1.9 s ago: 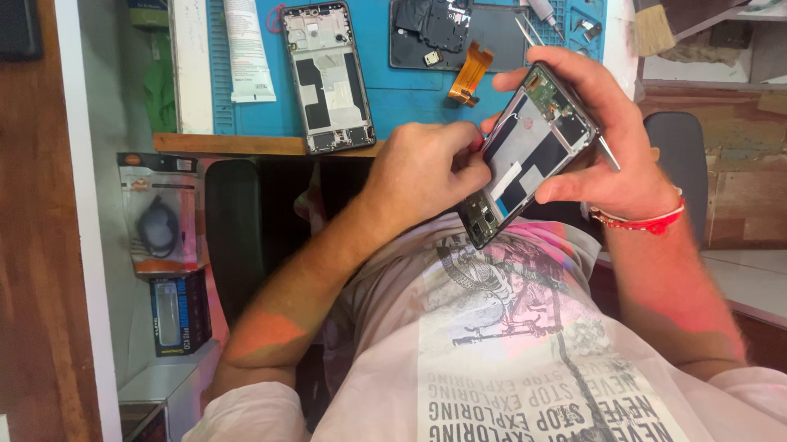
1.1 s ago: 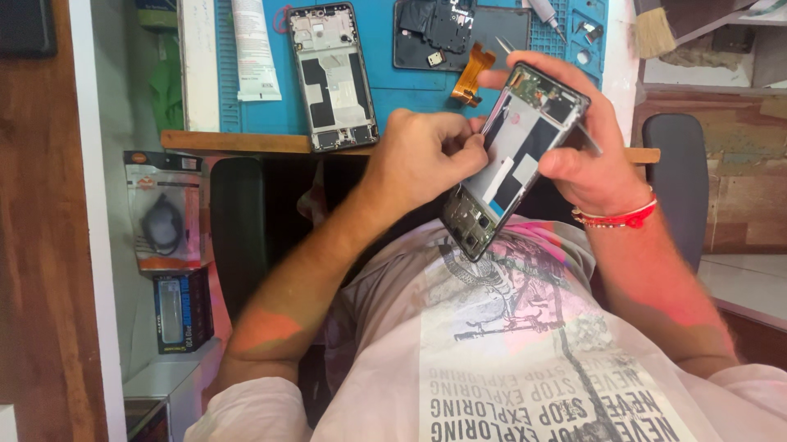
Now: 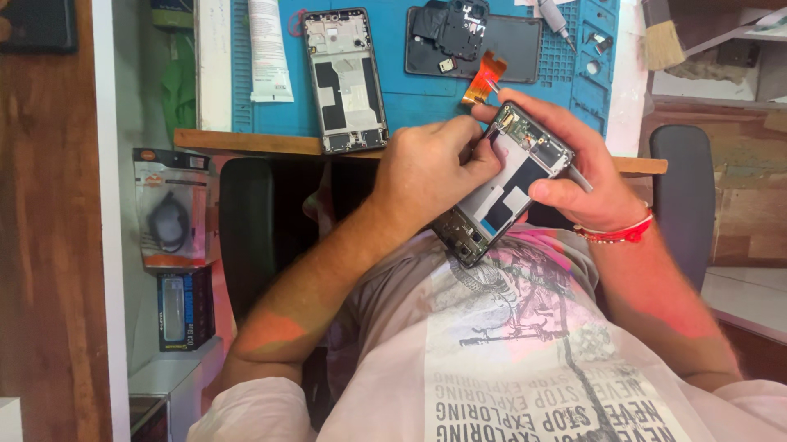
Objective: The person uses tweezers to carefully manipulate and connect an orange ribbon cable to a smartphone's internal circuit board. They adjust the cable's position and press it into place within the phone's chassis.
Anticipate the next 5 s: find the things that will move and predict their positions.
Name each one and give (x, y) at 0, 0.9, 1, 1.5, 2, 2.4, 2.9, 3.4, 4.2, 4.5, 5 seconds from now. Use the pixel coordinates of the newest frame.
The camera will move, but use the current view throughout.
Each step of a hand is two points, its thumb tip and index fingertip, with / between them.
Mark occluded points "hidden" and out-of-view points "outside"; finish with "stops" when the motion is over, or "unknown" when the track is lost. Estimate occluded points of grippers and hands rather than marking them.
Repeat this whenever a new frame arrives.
open smartphone chassis with circuit boards: (505, 184) (496, 188) (497, 186) (498, 188) (500, 189) (502, 192) (498, 200) (494, 199) (499, 200) (499, 204) (502, 196)
metal tweezers: (541, 139) (533, 137) (534, 137) (530, 138) (533, 139) (539, 141) (571, 130) (560, 129) (560, 122) (537, 112) (584, 116)
left hand: (492, 145)/(475, 138) (489, 138)/(478, 120) (485, 135)/(476, 119) (486, 141)/(469, 147) (491, 141)/(486, 119) (493, 145)/(492, 124) (499, 149)/(487, 137) (498, 147)/(484, 142) (503, 152)/(491, 141) (502, 158)/(490, 141) (498, 160)/(510, 115)
right hand: (535, 189)/(508, 94) (525, 191)/(502, 105) (523, 191)/(502, 102) (524, 192)/(495, 111) (526, 193)/(502, 112) (524, 193)/(509, 109) (526, 146)/(528, 124) (513, 144)/(519, 124) (526, 142)/(527, 134) (528, 138)/(518, 132) (526, 141)/(542, 119)

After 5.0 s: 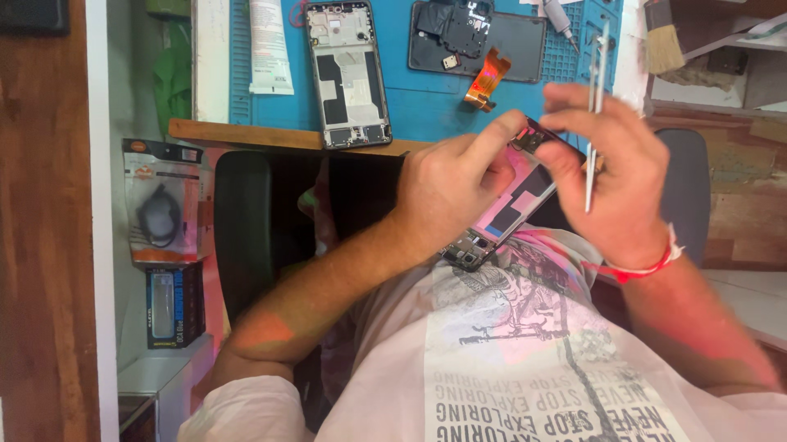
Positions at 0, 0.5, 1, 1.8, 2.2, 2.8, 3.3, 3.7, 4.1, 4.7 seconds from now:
metal tweezers: (595, 117) (577, 138) (571, 140) (569, 138) (562, 135) (566, 132) (568, 134) (567, 136) (562, 141) (599, 188)
left hand: (505, 160)/(519, 114) (501, 156)/(527, 113) (504, 149)/(513, 115) (505, 153)/(510, 121) (503, 156)/(509, 115) (504, 153)/(502, 131) (505, 153)/(490, 140) (505, 149)/(489, 138) (505, 148)/(495, 140) (498, 151)/(486, 155)
right hand: (536, 141)/(552, 119) (531, 154)/(541, 144) (526, 151)/(536, 125) (525, 152)/(533, 129) (533, 148)/(519, 139) (528, 148)/(533, 129) (528, 147)/(537, 135) (529, 146)/(536, 141) (524, 151)/(532, 141) (581, 177)/(598, 124)

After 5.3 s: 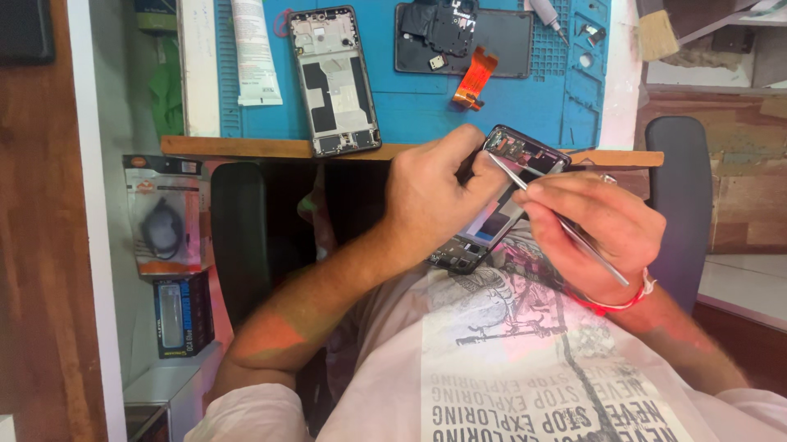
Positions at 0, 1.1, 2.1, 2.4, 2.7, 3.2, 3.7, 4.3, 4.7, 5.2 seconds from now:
open smartphone chassis with circuit boards: (497, 201) (490, 201) (489, 201) (490, 200) (490, 200) (489, 202) (489, 219) (486, 206) stops
metal tweezers: (558, 219) (555, 211) (556, 211) (556, 210) (553, 208) (556, 205) (564, 220) (558, 204) (565, 198) (557, 206)
left hand: (490, 152)/(474, 155) (486, 148)/(467, 155) (486, 150)/(469, 151) (486, 150)/(467, 153) (486, 151)/(469, 154) (488, 152)/(471, 153) (488, 169)/(474, 169) (486, 153)/(472, 151) stops
right hand: (531, 199)/(534, 186) (525, 191)/(528, 168) (526, 190)/(528, 169) (527, 190)/(528, 169) (525, 189)/(525, 168) (521, 183)/(523, 167) (531, 198)/(526, 184) (523, 182)/(519, 171) (526, 175)/(522, 165) (524, 181)/(518, 173)

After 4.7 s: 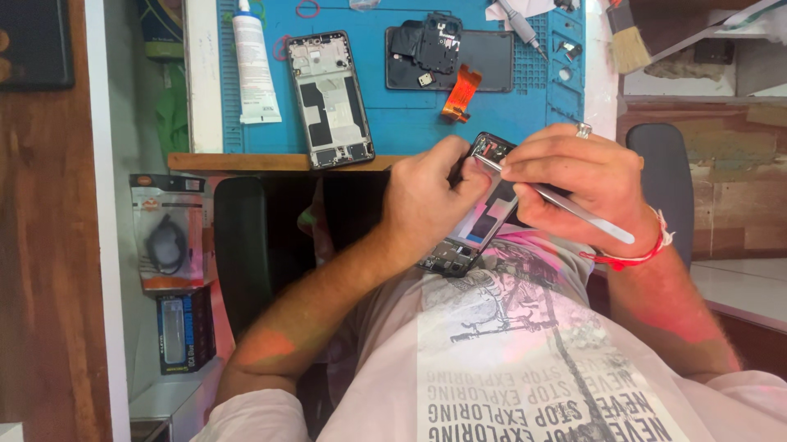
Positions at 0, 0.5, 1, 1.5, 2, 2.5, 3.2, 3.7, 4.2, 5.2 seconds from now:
metal tweezers: (553, 198) (545, 203) (608, 165) (570, 146) (570, 146) (568, 144) (542, 154) (535, 149) (528, 139) (564, 135)
left hand: (477, 161)/(464, 157) (476, 160)/(464, 157) (472, 158)/(464, 153) (470, 155)/(469, 148) (480, 155)/(470, 151) (472, 154)/(469, 147) (479, 153)/(472, 147) (486, 160)/(474, 145) (488, 149)/(474, 148) (482, 139)/(474, 143)
right hand: (517, 177)/(511, 168) (515, 182)/(507, 175) (579, 163)/(572, 132) (522, 156)/(537, 130) (519, 152)/(533, 130) (520, 151)/(533, 128) (506, 154)/(510, 141) (498, 146)/(505, 133) (494, 143)/(502, 129) (527, 129)/(534, 119)

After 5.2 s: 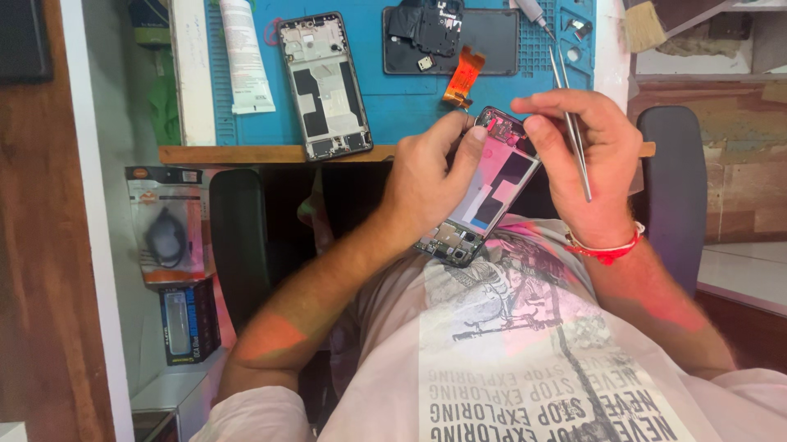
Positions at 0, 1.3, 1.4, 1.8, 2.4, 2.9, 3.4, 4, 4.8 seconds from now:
open smartphone chassis with circuit boards: (486, 188) (378, 107) (379, 109) (401, 120) (447, 146) (473, 170) (489, 183) (492, 182) (492, 189)
metal tweezers: (571, 125) (534, 82) stops
orange ribbon cable: (464, 77) (463, 107) (463, 109) (493, 110) (500, 131) (484, 118) (519, 148) (504, 178) (495, 169)
left hand: (483, 129)/(475, 133) (324, 48)/(338, 63) (328, 50)/(345, 63) (360, 58)/(366, 75) (416, 83)/(417, 91) (449, 113)/(447, 85) (472, 134)/(472, 94) (471, 139)/(475, 108) (466, 147)/(472, 117)
right hand: (531, 118)/(539, 107) (472, 126)/(454, 114) (478, 113)/(462, 105) (485, 101)/(486, 73) (494, 116)/(508, 96) (511, 136)/(504, 129) (497, 173)/(502, 164) (492, 175)/(489, 158) (502, 178)/(501, 170)

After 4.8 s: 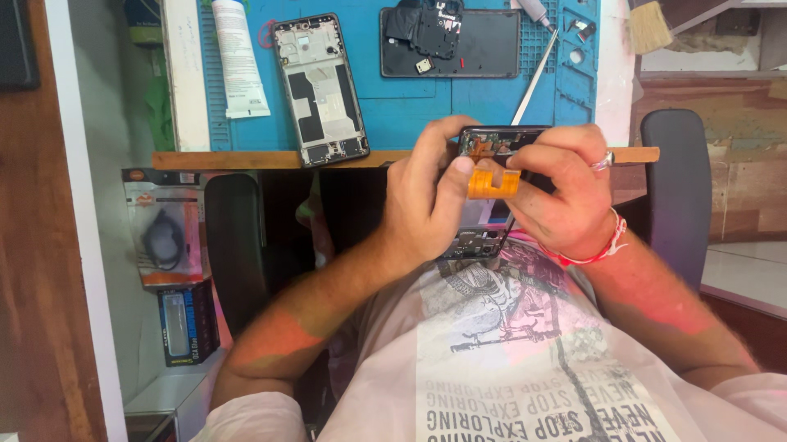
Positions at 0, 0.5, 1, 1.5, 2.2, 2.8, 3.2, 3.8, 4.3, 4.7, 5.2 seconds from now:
orange ribbon cable: (492, 176) (499, 184) (488, 197) (477, 197) (476, 205) (476, 208) (484, 211) (488, 214) (488, 213) (480, 208) (480, 203)
left hand: (463, 154)/(469, 123) (498, 168)/(483, 128) (479, 172)/(481, 137) (480, 158)/(476, 143) (472, 161)/(475, 151) (468, 154)/(464, 152) (472, 162)/(477, 149) (476, 165)/(476, 154) (472, 164)/(467, 160) (466, 160)/(461, 157) (459, 162)/(476, 139)
right hand: (500, 184)/(499, 176) (503, 180)/(499, 183) (494, 191)/(493, 183) (491, 195)/(496, 195) (491, 200)/(487, 193) (491, 199)/(488, 193) (502, 213)/(481, 188) (485, 203)/(483, 190) (483, 195)/(496, 197) (494, 204)/(489, 190) (479, 201)/(484, 189)

